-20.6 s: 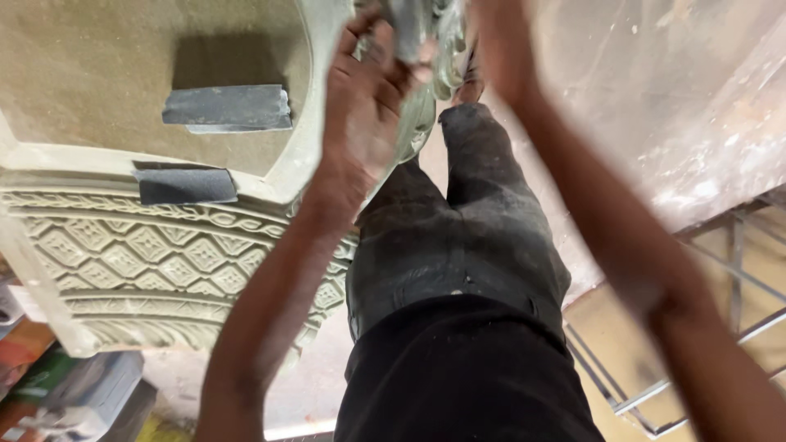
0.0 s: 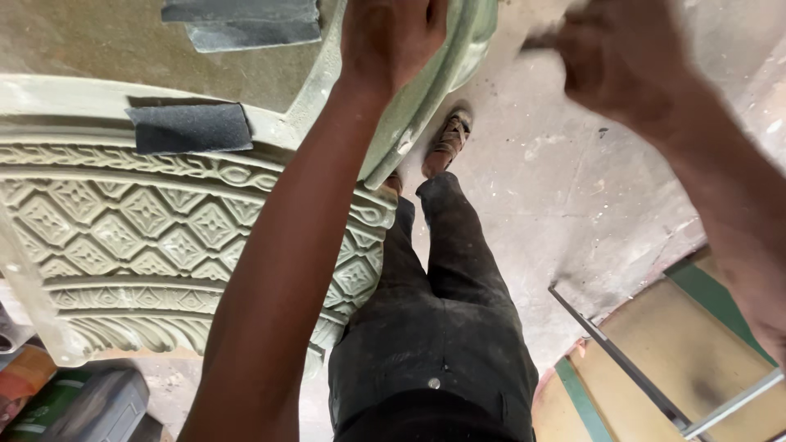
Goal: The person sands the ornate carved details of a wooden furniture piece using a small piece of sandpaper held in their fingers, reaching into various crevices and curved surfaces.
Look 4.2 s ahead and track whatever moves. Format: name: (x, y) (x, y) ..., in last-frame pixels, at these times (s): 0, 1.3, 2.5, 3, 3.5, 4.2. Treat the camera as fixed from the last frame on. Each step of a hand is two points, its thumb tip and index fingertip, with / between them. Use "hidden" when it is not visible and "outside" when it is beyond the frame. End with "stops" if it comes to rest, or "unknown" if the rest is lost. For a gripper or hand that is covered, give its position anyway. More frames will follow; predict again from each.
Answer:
small folded dark gray sandpaper: (538, 44) (505, 24) outside outside outside outside
right hand: (530, 85)/(487, 89) (499, 36)/outside (494, 3)/outside (513, 23)/outside outside outside

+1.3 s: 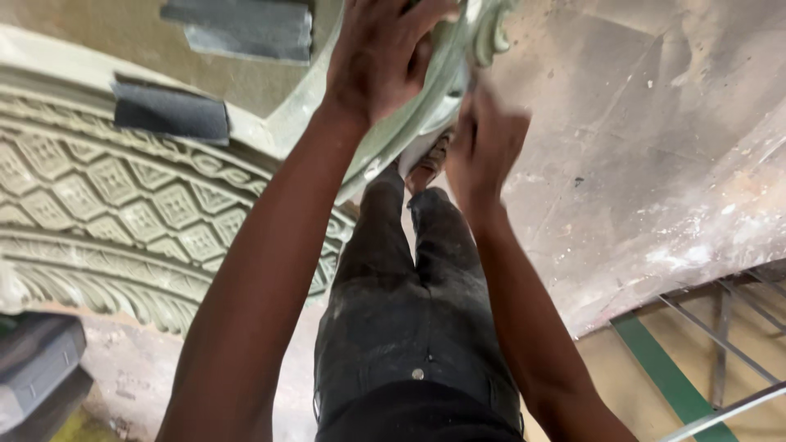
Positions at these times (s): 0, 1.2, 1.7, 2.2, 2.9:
small folded dark gray sandpaper: (474, 81) (469, 25) (481, 54) outside outside
left hand: (415, 36)/(444, 8) (422, 32)/outside (456, 33)/outside outside outside
right hand: (467, 90)/(473, 56) (468, 60)/(464, 21) (477, 85)/(474, 41) outside outside

